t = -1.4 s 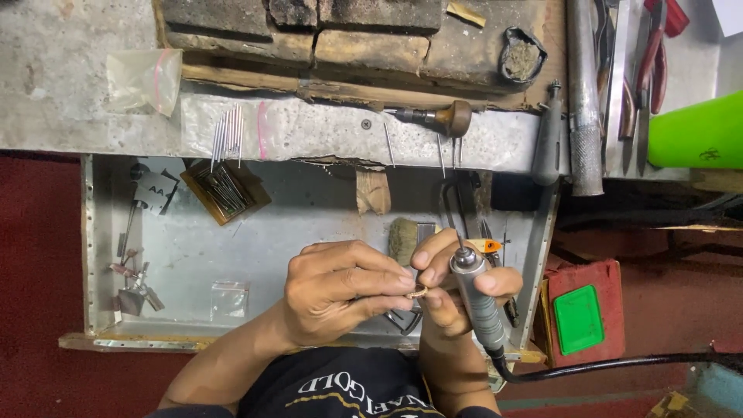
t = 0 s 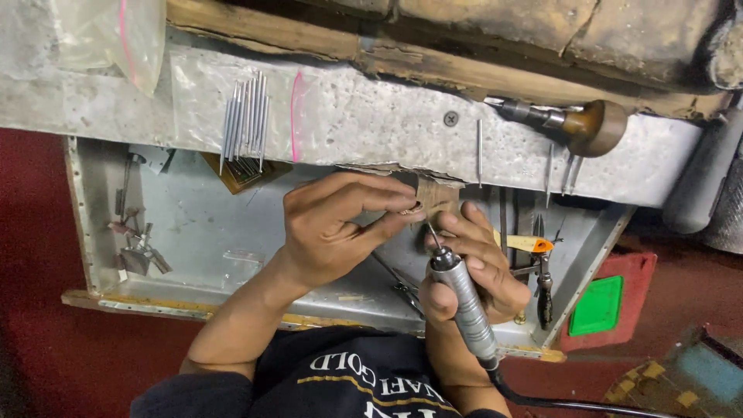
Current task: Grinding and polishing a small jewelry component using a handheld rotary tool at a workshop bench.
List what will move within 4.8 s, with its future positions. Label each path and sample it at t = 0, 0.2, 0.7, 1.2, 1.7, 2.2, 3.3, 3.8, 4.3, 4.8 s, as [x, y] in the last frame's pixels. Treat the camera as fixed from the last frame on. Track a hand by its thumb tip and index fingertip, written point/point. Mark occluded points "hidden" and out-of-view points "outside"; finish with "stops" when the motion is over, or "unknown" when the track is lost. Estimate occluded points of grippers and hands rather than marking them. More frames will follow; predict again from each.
left hand: [414, 209]/[413, 195] [417, 215]/[410, 203] [419, 218]/[413, 215] stops
right hand: [434, 308]/[465, 267] [431, 302]/[463, 269] [424, 289]/[458, 265] stops

